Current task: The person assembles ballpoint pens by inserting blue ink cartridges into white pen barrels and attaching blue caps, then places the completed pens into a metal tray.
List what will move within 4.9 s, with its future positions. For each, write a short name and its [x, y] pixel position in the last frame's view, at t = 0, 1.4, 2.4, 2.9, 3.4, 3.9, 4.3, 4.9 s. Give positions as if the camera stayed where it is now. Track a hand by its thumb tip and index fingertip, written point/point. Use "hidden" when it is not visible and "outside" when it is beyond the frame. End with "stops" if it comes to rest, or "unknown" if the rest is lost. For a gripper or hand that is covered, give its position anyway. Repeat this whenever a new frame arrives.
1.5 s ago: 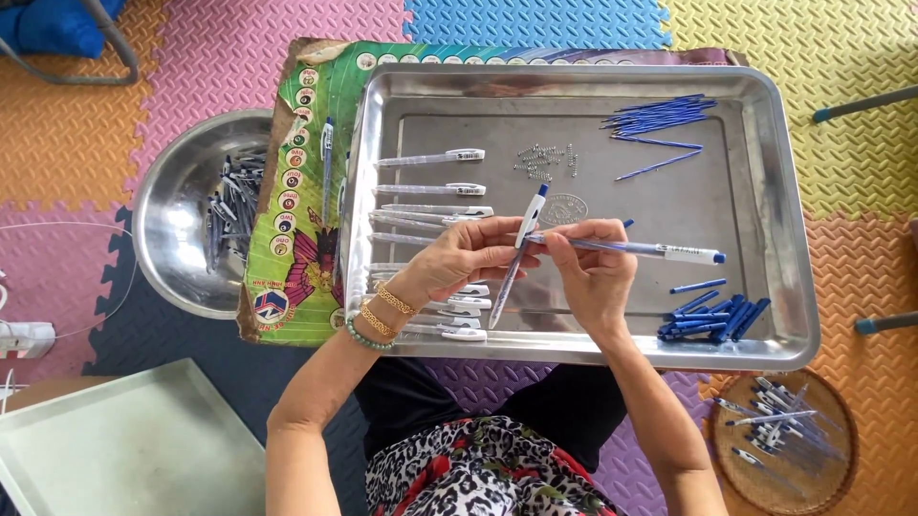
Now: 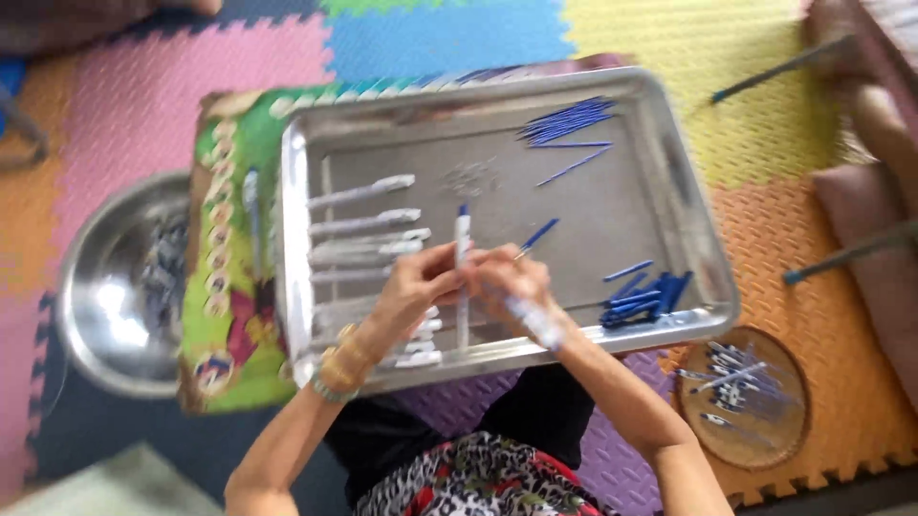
white and blue ballpoint pen: [519, 311] [652, 170] [596, 194] [629, 180] [627, 173] [638, 116] [541, 252] [596, 263]
white pen barrel: [462, 275] [452, 287] [463, 228] [443, 222] [426, 205] [413, 194] [363, 177] [370, 200]
thin blue ink cartridge: hidden hidden [531, 210] [543, 201] [555, 198] [578, 142] stops
blue plastic pen plunger: hidden [573, 214] [567, 235] [566, 229] [557, 219] [557, 219] [558, 223] [610, 240]
blue plastic pen plunger: [538, 236] [538, 236] [538, 236] [538, 236] [538, 236] [538, 236] [542, 237] [596, 249]
left hand: [470, 271]/[472, 241] [471, 294]/[486, 264] [476, 232]/[496, 216] [456, 224]/[482, 213] [446, 207]/[457, 208] [436, 198]/[449, 192] [373, 187]/[383, 174] [401, 228]/[391, 197]
right hand: [479, 285]/[476, 289] [619, 177]/[602, 199] [559, 208]/[539, 201] [590, 183]/[578, 187] [591, 177]/[581, 183] [614, 126]/[622, 121] [552, 242]/[534, 234] [601, 260]/[589, 244]

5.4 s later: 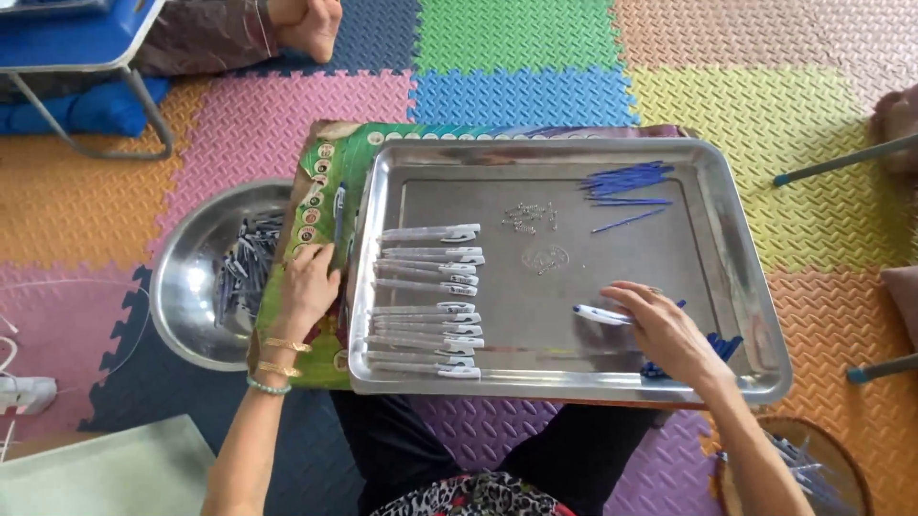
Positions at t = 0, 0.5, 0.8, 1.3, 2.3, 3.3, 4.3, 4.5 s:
white and blue ballpoint pen: [617, 320] [521, 268] [542, 239] [572, 221] [594, 256] [589, 261] [569, 278] [534, 328]
white pen barrel: [339, 226] [330, 235] [400, 239] [501, 265] [491, 270] stops
left hand: [341, 270]/[334, 246] [331, 269]/[329, 257] [400, 291]/[399, 269] [507, 282]/[518, 257] [493, 270]/[511, 241] [501, 276]/[513, 245] stops
right hand: [630, 326]/[602, 290] [526, 271]/[510, 250] [508, 251]/[500, 218] [530, 224]/[522, 215] [515, 249]/[525, 247] [518, 255]/[523, 252] [509, 257]/[518, 258] [499, 276]/[501, 280]

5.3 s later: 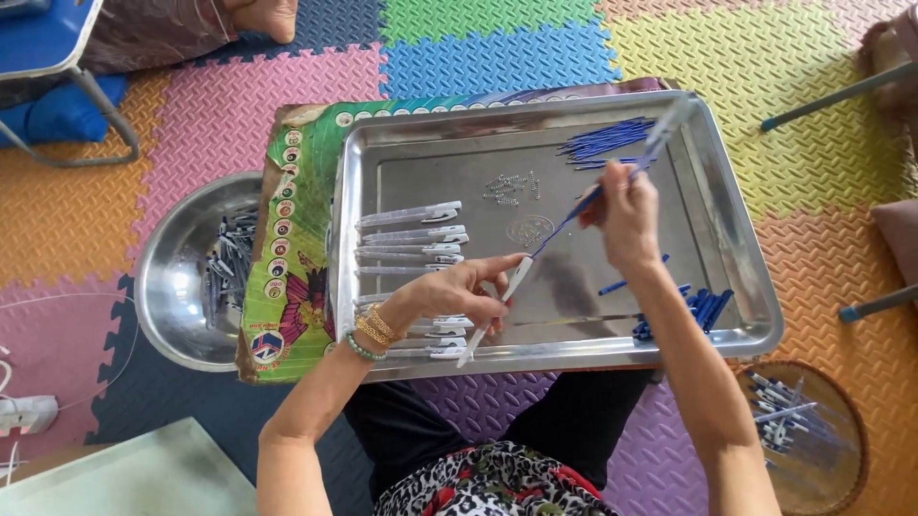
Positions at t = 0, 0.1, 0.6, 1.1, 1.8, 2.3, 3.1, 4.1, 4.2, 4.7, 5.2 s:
white and blue ballpoint pen: [653, 148] [697, 148] [646, 208] [610, 154] [639, 147] [659, 155] [594, 179] [583, 234] [571, 235] [603, 255] [595, 260]
white pen barrel: [495, 311] [485, 307] [485, 293] [470, 284] [441, 206] [439, 199] [406, 213] stops
white pen barrel: hidden hidden hidden hidden hidden hidden hidden [352, 252] [420, 253] [491, 262] [496, 264]
thin blue ink cartridge: [542, 247] [539, 240] [543, 230] [529, 215] [566, 192] [594, 177] hidden hidden hidden hidden hidden
blue plastic pen plunger: [585, 204] [627, 201] [656, 277] hidden hidden hidden hidden hidden hidden hidden hidden
left hand: [505, 314]/[531, 257] [495, 311]/[524, 258] [497, 295]/[525, 247] [479, 280]/[509, 228] [455, 209]/[467, 208] [453, 194]/[465, 184] [313, 201]/[312, 178] [369, 255]/[373, 244] [431, 253]/[429, 228] [493, 261]/[504, 228] [501, 265]/[511, 236]
right hand: [618, 164]/[607, 181] [663, 167]/[649, 181] [627, 231]/[624, 219] [584, 171]/[579, 153] [604, 164]/[593, 172] [629, 152]/[623, 155] [604, 191]/[592, 166] [565, 239]/[557, 222] [545, 240]/[530, 233] [524, 249]/[528, 244] [523, 246]/[532, 246]

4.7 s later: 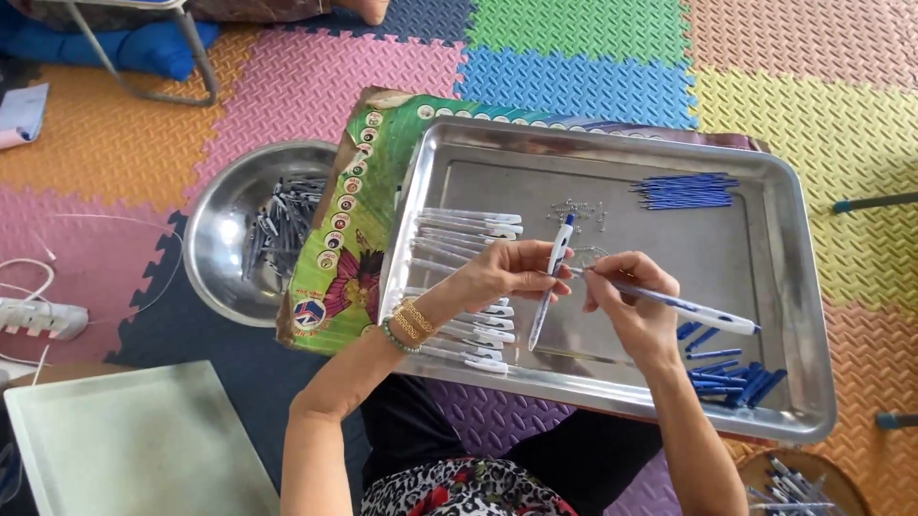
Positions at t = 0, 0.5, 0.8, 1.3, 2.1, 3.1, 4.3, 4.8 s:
white and blue ballpoint pen: [671, 302] [659, 305] [649, 311] [666, 311] [609, 358] [788, 280] [724, 219] [754, 213]
white pen barrel: [551, 282] [556, 286] [555, 292] [563, 296] [559, 299] [532, 337] [546, 200] [473, 207]
thin blue ink cartridge: hidden hidden hidden hidden hidden [602, 296] [652, 230] [684, 222]
left hand: [554, 282]/[572, 252] [561, 288]/[576, 262] [559, 294]/[569, 268] [565, 295]/[585, 272] [569, 296]/[578, 273] [545, 339]/[587, 297] [551, 219]/[555, 224] [479, 209]/[496, 203]
right hand: [588, 278]/[594, 274] [586, 274]/[595, 276] [580, 279]/[590, 282] [593, 276]/[600, 283] [567, 302]/[570, 308] [746, 270]/[724, 303] [691, 216]/[682, 213] [738, 228]/[767, 213]

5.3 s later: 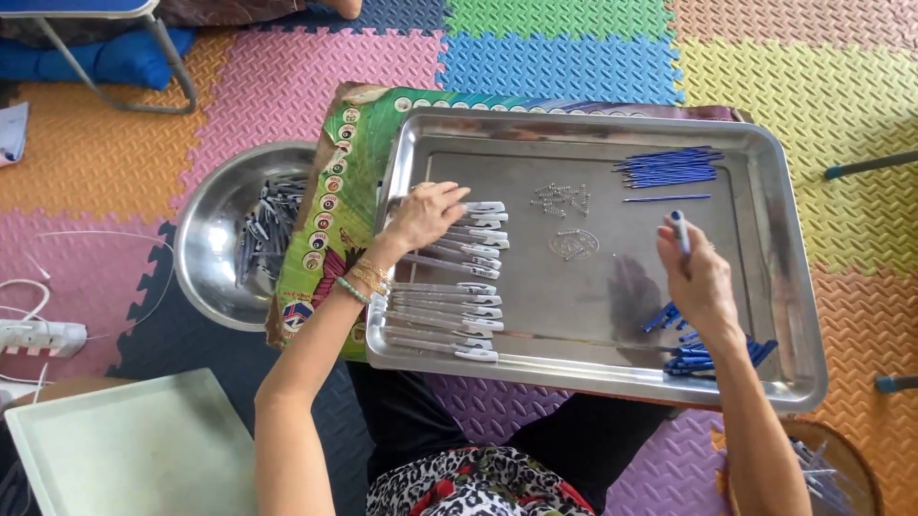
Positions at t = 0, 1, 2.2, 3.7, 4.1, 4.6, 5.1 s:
white and blue ballpoint pen: [683, 244] [677, 251] [606, 250] [597, 147] [622, 243] [643, 285] [628, 273]
white pen barrel: hidden hidden hidden [345, 263] [327, 251] [504, 254] [526, 265]
left hand: [466, 208]/[470, 193] [396, 198]/[392, 171] [371, 242]/[380, 215] [352, 240]/[346, 204] [339, 253]/[338, 237] [508, 261]/[524, 234] [532, 273]/[547, 239]
right hand: [663, 242]/[668, 218] [649, 248]/[648, 231] [583, 261]/[570, 248] [562, 188]/[553, 104] [587, 264]/[556, 262] [562, 270]/[570, 260] [549, 257]/[557, 252]

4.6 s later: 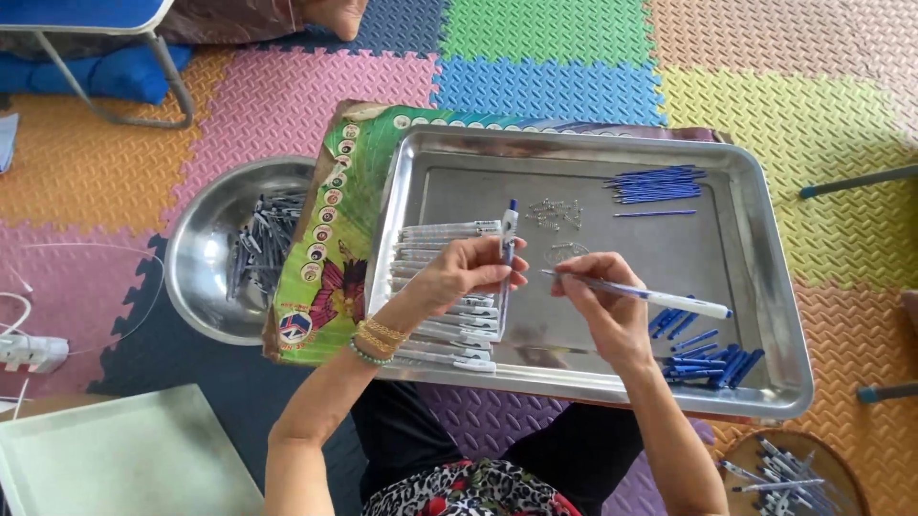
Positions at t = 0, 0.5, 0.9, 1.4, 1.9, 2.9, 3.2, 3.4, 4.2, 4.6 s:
white and blue ballpoint pen: [641, 294] [626, 283] [619, 284] [639, 267] [613, 256] [676, 206] [664, 210] [678, 204] [628, 215] [646, 237]
white pen barrel: [506, 265] [527, 276] [527, 277] [532, 287] [530, 323] [521, 269] [511, 215] [522, 222] [451, 221] [451, 221]
thin blue ink cartridge: hidden hidden hidden hidden hidden [602, 241] [607, 230] [616, 226] [658, 210] [657, 211]
left hand: [510, 271]/[525, 246] [533, 284]/[546, 251] [535, 283]/[541, 252] [532, 296]/[549, 264] [531, 336]/[566, 292] [521, 275]/[563, 239] [521, 222]/[528, 225] [534, 223]/[552, 215] [437, 206]/[450, 185] [376, 258]/[372, 239]
right hand: [563, 280]/[570, 270] [549, 268]/[557, 263] [544, 266]/[554, 264] [602, 255]/[592, 251] [574, 273]/[572, 279] [635, 220]/[624, 222] [640, 219]/[635, 214] [648, 214]/[642, 210] [636, 229]/[633, 209] [646, 251]/[644, 239]

